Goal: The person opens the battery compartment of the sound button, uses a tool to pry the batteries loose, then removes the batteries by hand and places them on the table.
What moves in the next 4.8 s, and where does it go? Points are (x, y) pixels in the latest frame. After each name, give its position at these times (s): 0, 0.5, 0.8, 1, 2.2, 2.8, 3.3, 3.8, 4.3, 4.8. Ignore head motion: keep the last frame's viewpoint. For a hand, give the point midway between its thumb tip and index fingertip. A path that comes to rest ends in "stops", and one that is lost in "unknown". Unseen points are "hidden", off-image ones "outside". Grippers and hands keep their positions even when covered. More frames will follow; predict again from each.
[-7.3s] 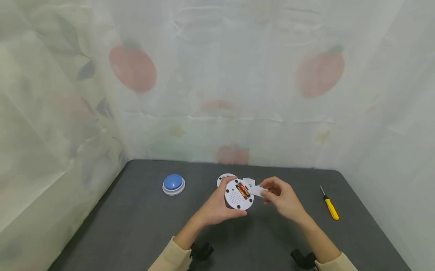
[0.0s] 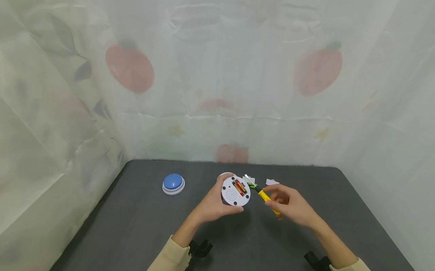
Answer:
yellow-handled screwdriver: (264, 196) (260, 198) (266, 192) (268, 191) (269, 181) (270, 183) (271, 185) (273, 183) (273, 186) (273, 183)
right hand: (261, 200) (260, 202) (265, 195) (267, 193) (266, 176) (267, 179) (270, 184) (271, 182) stops

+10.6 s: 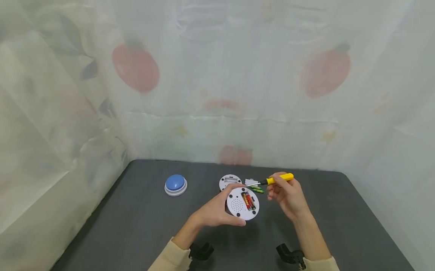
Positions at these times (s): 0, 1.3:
yellow-handled screwdriver: (271, 181) (308, 202)
right hand: (270, 179) (303, 204)

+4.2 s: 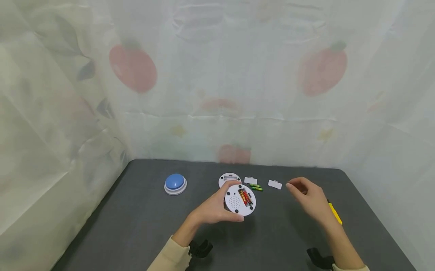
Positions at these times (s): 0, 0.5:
right hand: (284, 187) (265, 188)

